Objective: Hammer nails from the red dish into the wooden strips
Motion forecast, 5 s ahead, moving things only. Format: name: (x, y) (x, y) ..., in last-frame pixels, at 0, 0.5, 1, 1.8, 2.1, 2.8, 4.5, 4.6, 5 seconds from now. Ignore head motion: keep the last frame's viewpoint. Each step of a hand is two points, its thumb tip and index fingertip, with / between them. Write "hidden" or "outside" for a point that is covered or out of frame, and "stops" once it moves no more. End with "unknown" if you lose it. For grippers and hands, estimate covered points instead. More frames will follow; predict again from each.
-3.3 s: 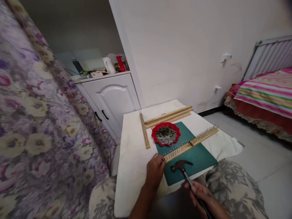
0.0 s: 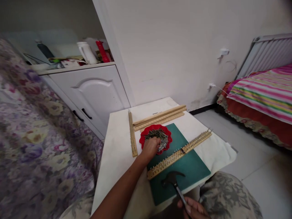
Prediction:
claw hammer: (179, 192) (179, 191) (179, 191) (180, 196) (180, 195) (178, 193) (155, 189) (158, 188) (164, 191)
left hand: (158, 145)/(160, 146) (156, 144)/(157, 146) (152, 147)/(155, 147) (141, 177)/(147, 178) (144, 178)/(146, 181) (148, 175)/(151, 173) (148, 175)/(149, 177) (148, 175)/(150, 177) (148, 174)/(149, 174)

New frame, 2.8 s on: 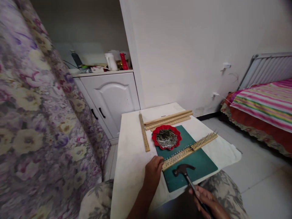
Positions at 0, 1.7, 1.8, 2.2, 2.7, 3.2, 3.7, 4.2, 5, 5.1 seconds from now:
claw hammer: (189, 181) (172, 170) (174, 170) (178, 174) (184, 179) (189, 183) (189, 183) (191, 186) stops
left hand: (163, 162)/(165, 162) (162, 164)/(163, 166) (162, 164)/(164, 165) (163, 163)/(163, 163) (158, 152)/(159, 151) (167, 145)/(166, 146) (165, 141)/(166, 142) (157, 167)/(158, 169) (163, 170)/(165, 173) (164, 169)/(165, 172)
right hand: (196, 191)/(190, 193) (174, 181)/(174, 182) (177, 184)/(177, 185) unknown

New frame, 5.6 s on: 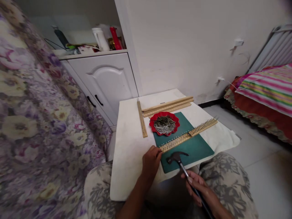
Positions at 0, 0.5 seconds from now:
claw hammer: (182, 168) (175, 160)
right hand: (188, 178)/(184, 177) (178, 172)/(174, 167)

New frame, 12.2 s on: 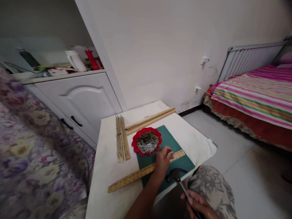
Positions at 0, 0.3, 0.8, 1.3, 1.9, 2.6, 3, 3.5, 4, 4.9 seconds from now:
claw hammer: (182, 186) (183, 186) (190, 181) (197, 176) (192, 152) (200, 159) (197, 161) (196, 161) (195, 160) (198, 161)
wooden strip with drilled holes: (149, 170) (149, 170) (149, 170) (149, 170) (149, 170) (148, 164) (141, 172) stops
metal nail: (172, 153) (187, 146) (188, 142) (186, 143) (185, 144) (175, 146) stops
left hand: (172, 152)/(172, 153) (181, 147)/(181, 148) (180, 146)/(181, 147) (182, 147)/(182, 148) (184, 149)/(183, 151) (181, 157)/(180, 151) (170, 160)/(172, 156) (150, 139)/(149, 141) (150, 138)/(151, 141) (175, 151)/(176, 153)

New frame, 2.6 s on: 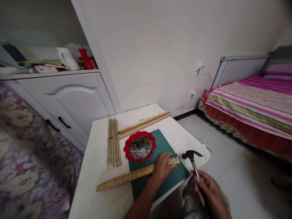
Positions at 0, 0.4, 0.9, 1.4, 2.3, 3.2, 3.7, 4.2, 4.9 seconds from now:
claw hammer: (195, 167) (192, 169) (191, 168) (189, 168) (192, 169) (185, 164) (180, 167) (185, 170) (184, 170)
wooden strip with drilled holes: (140, 173) (132, 182) stops
left hand: (176, 165)/(175, 157) (164, 167)/(166, 162) (144, 144)/(143, 146) (144, 143)/(145, 146) (169, 158)/(170, 160) (170, 159)/(171, 161) (168, 160)/(171, 162) (152, 150)/(154, 152) (145, 143)/(146, 144)

